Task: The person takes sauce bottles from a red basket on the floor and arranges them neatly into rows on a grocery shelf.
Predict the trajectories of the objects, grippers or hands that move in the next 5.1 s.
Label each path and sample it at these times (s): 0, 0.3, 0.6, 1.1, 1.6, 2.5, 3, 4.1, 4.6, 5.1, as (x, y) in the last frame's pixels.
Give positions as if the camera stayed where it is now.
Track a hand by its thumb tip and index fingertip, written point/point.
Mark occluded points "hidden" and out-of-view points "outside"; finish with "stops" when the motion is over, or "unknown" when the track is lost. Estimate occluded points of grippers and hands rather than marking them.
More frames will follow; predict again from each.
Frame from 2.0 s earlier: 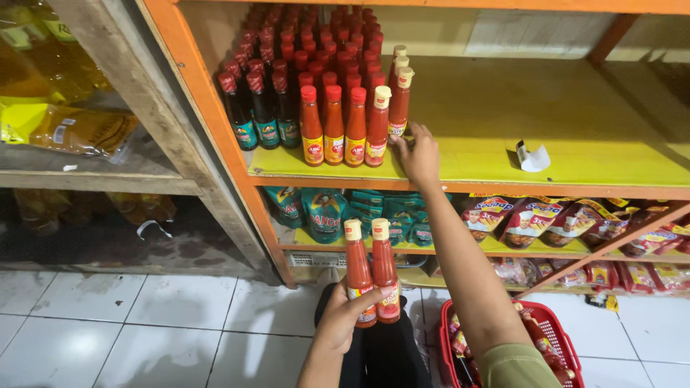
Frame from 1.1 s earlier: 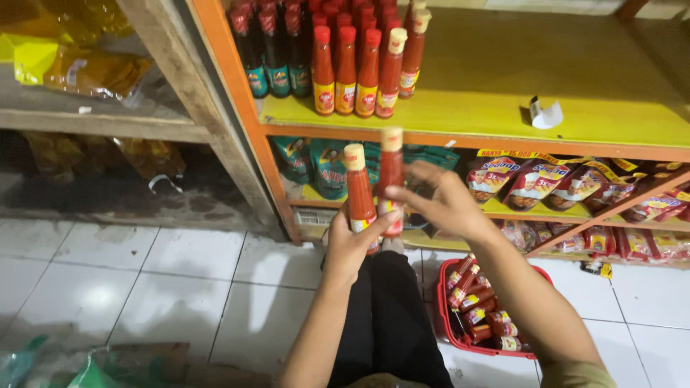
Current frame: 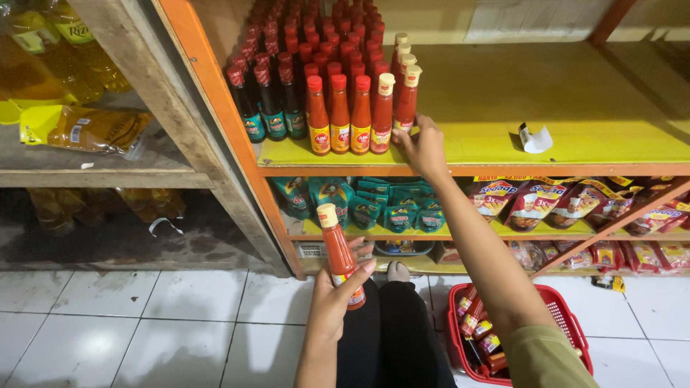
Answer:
red sauce bottle with cream cap: (341, 257) (340, 257) (342, 259) (341, 260) (388, 205) (410, 113) (409, 107) hidden hidden hidden
red sauce bottle with cream cap: hidden hidden hidden hidden hidden hidden hidden (483, 288) (469, 277) (447, 281)
red sauce bottle with cream cap: hidden hidden hidden hidden hidden hidden hidden (482, 264) (482, 264) (470, 275)
left hand: (370, 267)/(360, 240) (370, 268)/(360, 241) (371, 272)/(360, 243) (372, 271)/(363, 242) (405, 241)/(360, 190) (394, 186)/(385, 158) (394, 186)/(385, 157) (466, 304)/(474, 287) (469, 295)/(450, 276) (456, 283)/(451, 279)
right hand: (395, 131)/(407, 115) (395, 129)/(407, 113) (395, 126)/(407, 109) (399, 125)/(417, 105) (384, 230)/(384, 211) (400, 150)/(408, 130) (397, 145)/(413, 132) (477, 322)/(484, 325) (462, 306)/(460, 300) (451, 291)/(464, 291)

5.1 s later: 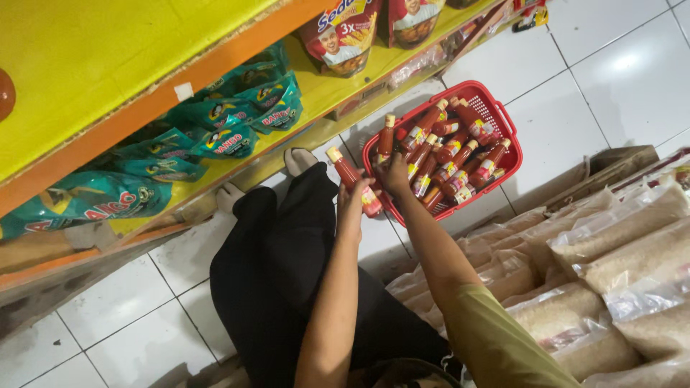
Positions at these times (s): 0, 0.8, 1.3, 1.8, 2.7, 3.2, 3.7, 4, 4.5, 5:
red sauce bottle with cream cap: (354, 181) (358, 177) (362, 184) (356, 223) outside outside (75, 330) (95, 305) (110, 289) (58, 338)
red sauce bottle with cream cap: (386, 141) (371, 165) (375, 171) (370, 241) hidden hidden hidden outside outside hidden
red sauce bottle with cream cap: (423, 126) (423, 126) (425, 125) (392, 118) outside outside outside outside outside outside
left hand: (364, 181)/(360, 172) (373, 172)/(373, 163) (377, 178)/(384, 158) (373, 222)/(375, 196) outside outside (126, 342)/(117, 287) (143, 302)/(127, 258) (153, 285)/(142, 245) (95, 342)/(95, 289)
right hand: (374, 162)/(390, 153) (398, 167)/(395, 168) (411, 135)/(414, 143) (410, 181)/(400, 182) (1, 114)/outside (34, 25)/outside outside outside outside (49, 94)/(89, 93)

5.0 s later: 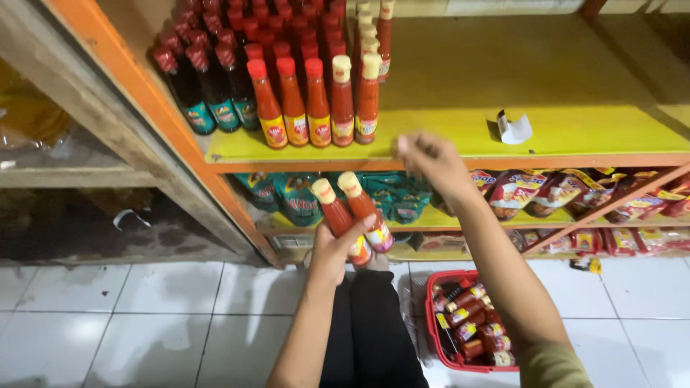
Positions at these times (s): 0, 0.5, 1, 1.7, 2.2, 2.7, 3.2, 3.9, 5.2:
red sauce bottle with cream cap: (341, 221) (351, 236) (345, 238) (350, 239) (357, 243) (352, 220) (400, 161) (393, 82) (382, 86)
red sauce bottle with cream cap: (364, 212) (410, 185) (409, 113) (385, 61) (379, 54) (381, 68) (381, 68) (381, 68) hidden
left hand: (370, 224)/(367, 211) (383, 231)/(376, 201) (377, 235)/(373, 211) (376, 237)/(373, 216) (381, 243)/(378, 224) (359, 212)/(360, 189) (372, 180)/(371, 154) (377, 184)/(379, 160) (388, 196)/(384, 167)
right hand: (406, 148)/(402, 153) (398, 194)/(406, 177) (399, 140)/(417, 116) (380, 97)/(388, 83) (376, 97)/(387, 82) (394, 131)/(391, 128) (397, 192)/(397, 171) (393, 107)/(399, 90) (435, 169)/(448, 149)

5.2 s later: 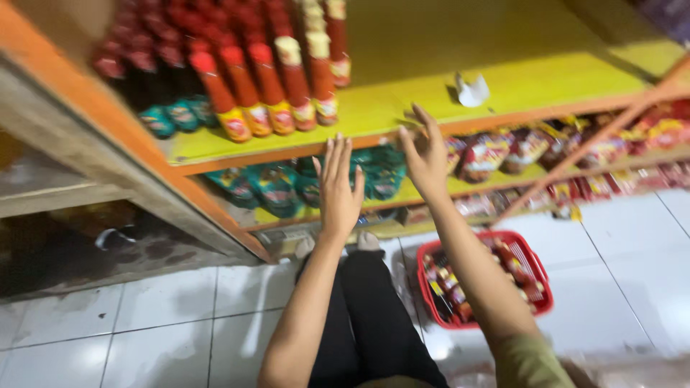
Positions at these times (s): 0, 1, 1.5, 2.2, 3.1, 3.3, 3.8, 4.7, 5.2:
red sauce bottle with pink label: hidden (453, 271) (411, 244) (413, 237) (386, 256) (377, 265) (299, 293) (300, 291) (301, 282)
red sauce bottle with cream cap: hidden hidden hidden (457, 247) (472, 283) (434, 355) (335, 155) (317, 83) (317, 70)
red sauce bottle with yellow label: hidden hidden hidden hidden (442, 269) (404, 274) (327, 287) (325, 286) (326, 276)
left hand: (358, 171)/(350, 142) (423, 264)/(421, 256) (423, 258)/(410, 252) (424, 251)/(415, 247) (405, 271)/(400, 261) (404, 284)/(403, 264) (332, 303)/(327, 280) (330, 298)/(325, 276) (331, 286)/(327, 268)
right hand: (403, 137)/(414, 115) (436, 278)/(456, 286) (424, 270)/(417, 269) (435, 274)/(436, 264) (451, 261)/(447, 246) (405, 270)/(410, 251) (341, 97)/(365, 95) (335, 114)/(346, 89) (340, 103)/(346, 84)

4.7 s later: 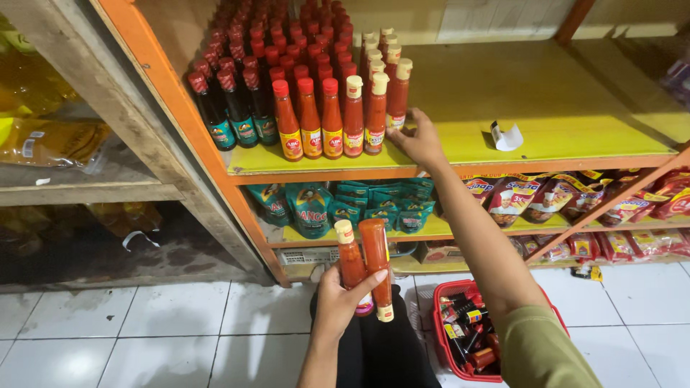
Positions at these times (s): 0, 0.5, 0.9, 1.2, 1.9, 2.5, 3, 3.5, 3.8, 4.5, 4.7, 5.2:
red sauce bottle with pink label: (354, 267) (353, 260) (360, 261) (361, 262) (357, 256) (352, 245) (348, 240) (350, 250) (351, 248) (353, 256) (349, 250) (360, 225)
red sauce bottle with cream cap: (398, 97) (393, 89) (393, 86) (392, 84) (395, 91) (395, 91) (395, 91) (395, 91) (395, 91) hidden hidden hidden
red sauce bottle with yellow label: (376, 266) (376, 259) (381, 262) (382, 263) (381, 256) (396, 209) (412, 124) (402, 110) (403, 106) (391, 97) stops
left hand: (381, 275)/(375, 259) (381, 267)/(376, 254) (387, 269)/(381, 254) (387, 270)/(382, 258) (385, 264)/(378, 249) (377, 248)/(367, 222) (375, 245)/(368, 222) (375, 255)/(369, 231) (377, 254)/(370, 231) (378, 259)/(371, 239) (358, 246)/(367, 234) (378, 232)/(367, 198)
right hand: (389, 131)/(399, 113) (391, 124)/(399, 109) (393, 123)/(398, 109) (393, 122)/(398, 108) (402, 143)/(411, 129) (428, 213)/(419, 213) (420, 112)/(426, 96) (397, 122)/(411, 74) (389, 135)/(411, 99) (383, 130)/(392, 114) (393, 126)/(412, 110) (379, 268)/(377, 239)

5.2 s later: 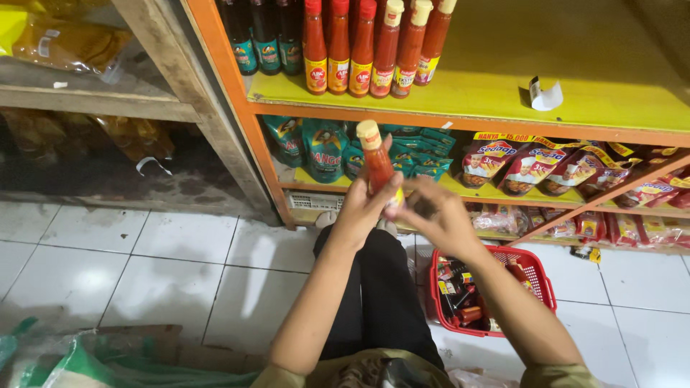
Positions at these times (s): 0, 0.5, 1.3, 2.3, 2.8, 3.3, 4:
red sauce bottle with pink label: (381, 170) (446, 57) (434, 55) hidden hidden hidden hidden
red sauce bottle with cream cap: hidden hidden hidden (488, 276) (488, 276) (488, 276) (414, 269)
red sauce bottle with cream cap: hidden hidden hidden (508, 278) (508, 278) (503, 277) (490, 231)
left hand: (399, 178)/(390, 143) (397, 131)/(396, 105) (396, 139)/(395, 106) (450, 275)/(456, 253) (440, 277)/(439, 261) (439, 274)/(437, 266) (449, 255)/(445, 260)
right hand: (394, 216)/(395, 187) (433, 96)/(442, 75) (423, 94)/(436, 78) (435, 302)/(446, 297) (472, 301)/(471, 280) (473, 301)/(475, 288) (451, 275)/(438, 261)

